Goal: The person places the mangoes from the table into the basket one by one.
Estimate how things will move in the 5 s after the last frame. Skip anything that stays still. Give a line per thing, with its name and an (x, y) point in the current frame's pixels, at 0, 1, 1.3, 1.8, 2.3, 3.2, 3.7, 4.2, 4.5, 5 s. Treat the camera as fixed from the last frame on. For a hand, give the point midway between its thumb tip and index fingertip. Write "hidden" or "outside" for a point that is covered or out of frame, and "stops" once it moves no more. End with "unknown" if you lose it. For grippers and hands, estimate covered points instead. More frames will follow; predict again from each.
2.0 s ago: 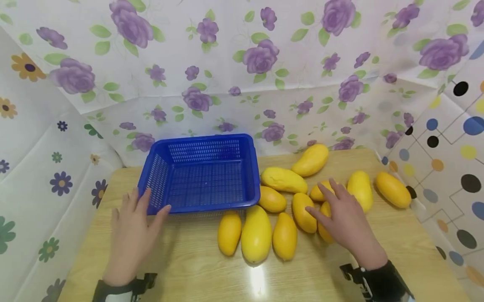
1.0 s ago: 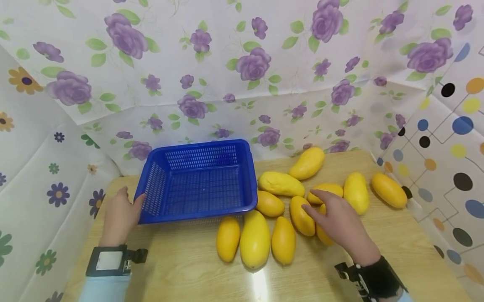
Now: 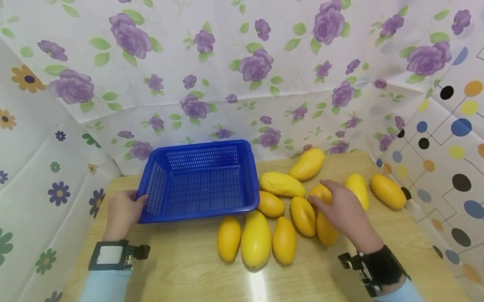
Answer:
curved light yellow mango: (358, 190) (358, 190) (352, 192) (352, 192) (354, 189) (232, 154) (225, 169) stops
right hand: (310, 188) (350, 187) (345, 196) (345, 200) (347, 196) (237, 158) (226, 169) (232, 167) stops

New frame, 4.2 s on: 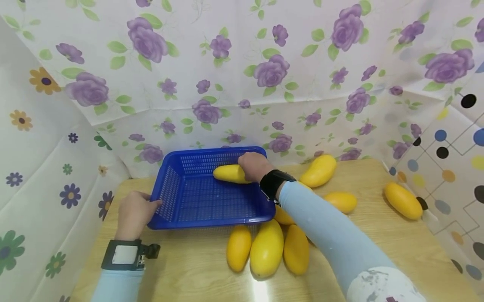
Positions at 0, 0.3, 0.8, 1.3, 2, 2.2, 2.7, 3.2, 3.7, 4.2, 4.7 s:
curved light yellow mango: (233, 174) (234, 175) (235, 175) (241, 186) (252, 184) stops
right hand: (243, 172) (243, 170) (243, 172) (243, 174) (243, 168) (249, 163) (297, 151) (306, 158) (309, 162) (312, 166) (308, 161)

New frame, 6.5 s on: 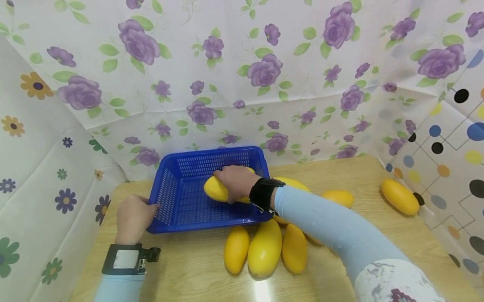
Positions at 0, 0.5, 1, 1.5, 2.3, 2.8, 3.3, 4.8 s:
plump large yellow mango: (225, 189) (226, 190) (228, 193) (229, 193) (235, 197) (238, 194) stops
right hand: (220, 188) (221, 188) (225, 190) (227, 191) (226, 186) (245, 159) (276, 167) (282, 188)

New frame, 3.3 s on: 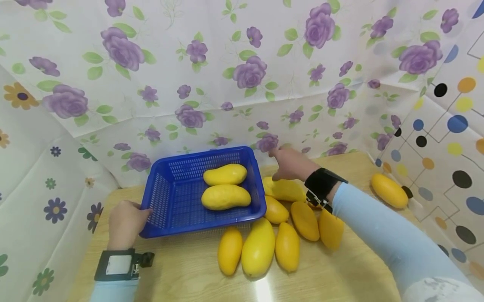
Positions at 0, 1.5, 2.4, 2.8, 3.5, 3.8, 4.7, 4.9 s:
wrinkled long yellow mango: (285, 189) (280, 186) (280, 160) (258, 151) (220, 193) (222, 199) (222, 208) (223, 208)
right hand: (266, 167) (274, 187) (277, 165) (255, 153) (221, 191) (223, 197) (222, 204) (223, 205)

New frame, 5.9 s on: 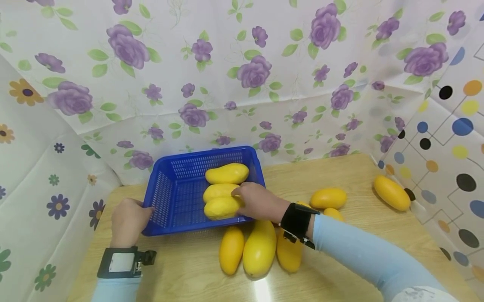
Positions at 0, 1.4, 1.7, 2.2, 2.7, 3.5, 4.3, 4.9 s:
oblong orange-yellow mango: (392, 193) (392, 193) (392, 193) (392, 193) (392, 193) (380, 190) (373, 188) (347, 171)
right hand: (232, 203) (269, 175) (300, 168) (357, 174) (367, 180) (367, 188) (360, 184) (337, 170)

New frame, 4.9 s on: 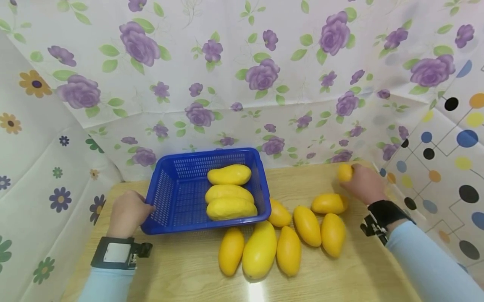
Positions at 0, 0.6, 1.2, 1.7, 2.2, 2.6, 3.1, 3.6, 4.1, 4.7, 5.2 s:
oblong orange-yellow mango: (352, 176) (274, 154) (234, 157) (234, 161) (233, 160) (234, 160) stops
right hand: (339, 175) (268, 155) (233, 158) (232, 160) (229, 160) (231, 160) (239, 155) (265, 160) (280, 181) (267, 200) (270, 199)

